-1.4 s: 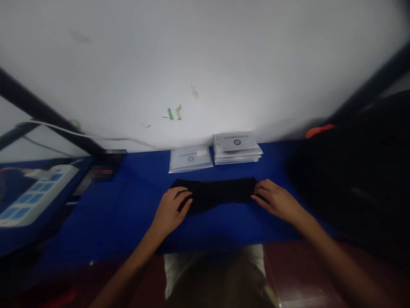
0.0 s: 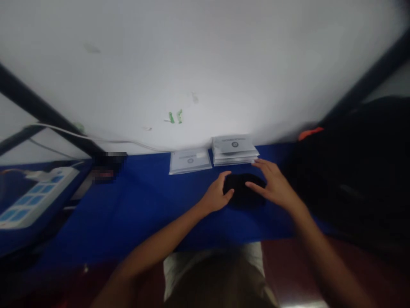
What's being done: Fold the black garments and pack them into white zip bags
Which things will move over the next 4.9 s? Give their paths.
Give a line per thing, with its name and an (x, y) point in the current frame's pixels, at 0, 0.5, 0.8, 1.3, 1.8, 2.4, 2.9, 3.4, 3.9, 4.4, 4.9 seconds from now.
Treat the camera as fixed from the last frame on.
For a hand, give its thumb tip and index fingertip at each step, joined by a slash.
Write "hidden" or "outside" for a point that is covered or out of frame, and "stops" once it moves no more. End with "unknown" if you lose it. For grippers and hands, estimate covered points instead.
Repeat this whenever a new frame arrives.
black garment: (243, 191) (226, 205) (229, 211) (227, 194) (217, 199) (218, 207) (209, 195) (211, 196) (211, 194) (211, 194) hidden
white zip bag: (190, 161) (189, 160) (191, 159) (187, 175) (183, 194) (196, 186) (198, 174) (196, 183) (198, 183) (200, 191) (208, 195)
left hand: (234, 190)/(231, 173) (201, 167)/(203, 163) (187, 168)/(188, 168) (193, 185)/(198, 178) (198, 192)/(192, 198) (210, 206)/(201, 208) (194, 208)/(193, 203) (201, 215)/(202, 212) (205, 212)/(205, 212) (199, 190)/(197, 181) (199, 180)/(202, 179)
right hand: (249, 183)/(251, 166) (228, 202)/(223, 191) (231, 206)/(225, 195) (227, 189)/(223, 178) (218, 197)/(214, 181) (212, 196)/(209, 188) (211, 183)/(211, 179) (207, 183)/(208, 176) (204, 191)/(204, 174) (205, 192)/(205, 179) (205, 186)/(200, 187)

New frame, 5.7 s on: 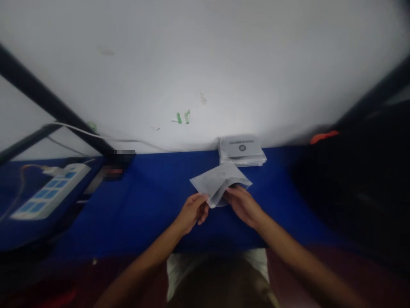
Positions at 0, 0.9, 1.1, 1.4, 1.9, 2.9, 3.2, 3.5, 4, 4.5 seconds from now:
white zip bag: (220, 181) (214, 189) (211, 189) (212, 190) (216, 187) (243, 148) stops
left hand: (210, 195)/(207, 203) (214, 206)/(208, 220) (208, 203)/(199, 218) (205, 202)/(197, 217) (218, 201)/(209, 215) (212, 171)/(207, 179) (215, 175)/(211, 183) (216, 176)/(212, 184) (215, 178)/(211, 185) (214, 180)/(213, 179)
right hand: (228, 187)/(223, 183) (221, 212)/(222, 216) (232, 199)/(234, 203) (246, 192)/(247, 194) (236, 196)/(233, 182) (234, 164)/(230, 142) (224, 158)/(229, 139) (223, 163)/(230, 144) (220, 179)/(215, 162) (221, 180)/(218, 178)

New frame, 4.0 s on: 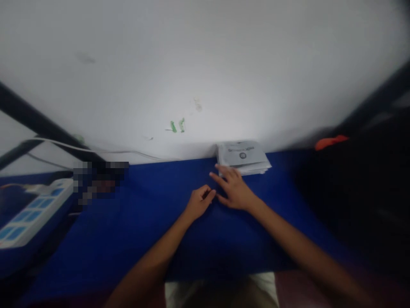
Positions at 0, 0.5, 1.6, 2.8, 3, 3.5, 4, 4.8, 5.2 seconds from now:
white zip bag: (243, 155) (243, 155) (243, 155) (243, 155) (243, 155) (243, 155) (243, 155) (244, 161) (234, 175)
left hand: (215, 191)/(211, 198) (214, 193)/(213, 191) (216, 199)/(211, 183) (216, 199)/(211, 183) (216, 199)/(211, 183) (216, 199)/(211, 183) (216, 199)/(211, 183) (211, 193)/(208, 182) (201, 180)/(204, 181)
right hand: (219, 192)/(214, 173) (221, 193)/(218, 190) (220, 196)/(215, 185) (220, 196)/(215, 184) (219, 197)/(215, 184) (219, 197)/(215, 184) (221, 190)/(218, 185) (247, 171)/(247, 178) unknown

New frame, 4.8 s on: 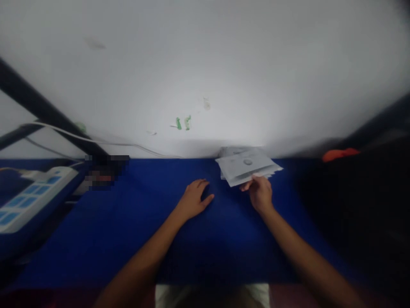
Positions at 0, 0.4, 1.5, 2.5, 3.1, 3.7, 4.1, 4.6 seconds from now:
black garment: hidden hidden hidden hidden hidden (222, 197) (220, 221) (223, 221)
white zip bag: (248, 165) (237, 178) (199, 222) (211, 227) (224, 190) (206, 173) (189, 170) (196, 171)
left hand: (212, 195)/(209, 183) (203, 181)/(205, 182) (202, 183)/(201, 189) (205, 186)/(205, 191) (211, 208)/(211, 209) (193, 180)/(195, 179) (175, 173)/(172, 174) (217, 202)/(213, 192)

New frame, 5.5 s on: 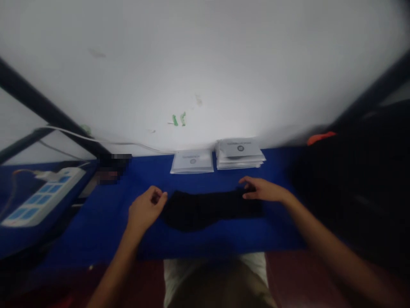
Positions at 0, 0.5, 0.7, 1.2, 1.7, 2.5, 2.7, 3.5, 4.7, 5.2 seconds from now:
black garment: (213, 208) (219, 205) (220, 195) (219, 197) (231, 187) stops
black garment: hidden hidden hidden hidden hidden hidden hidden hidden (235, 199) (227, 229)
white zip bag: (240, 148) (240, 148) (240, 148) (240, 148) (240, 148) (243, 202) (230, 233) (195, 211) (208, 179) (194, 159)
left hand: (168, 196)/(165, 198) (201, 186)/(203, 185) (202, 176)/(201, 174) (194, 191)/(196, 193) (206, 224)/(212, 215) (199, 170)/(203, 170) (211, 179)/(213, 185) (185, 174)/(184, 182) (189, 183)/(192, 182) (183, 156)/(179, 162)
right hand: (245, 199)/(238, 185) (253, 191)/(249, 189) (248, 174)/(249, 170) (249, 192)/(246, 191) (251, 182)/(246, 181) (255, 181)/(251, 181) unknown

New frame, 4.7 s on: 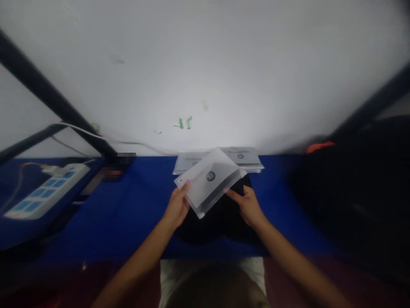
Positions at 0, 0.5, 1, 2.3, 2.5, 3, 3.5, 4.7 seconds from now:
black garment: (236, 201) (228, 230) (227, 206) (217, 212) (218, 214) (221, 215) (221, 211) (221, 211)
white zip bag: (211, 181) (197, 161) stops
left hand: (192, 183)/(194, 183) (186, 158)/(182, 163) (221, 190)/(222, 185) (164, 193)/(166, 202) (180, 196)/(176, 198) (206, 191)/(206, 189) (203, 199)/(200, 195) (211, 205)/(210, 185)
right hand: (227, 190)/(225, 186) (227, 225)/(224, 220) (238, 208)/(230, 194) (248, 198)/(247, 185) (247, 203)/(245, 189) (250, 192)/(246, 190) (247, 197)/(245, 191) (251, 165)/(251, 165)

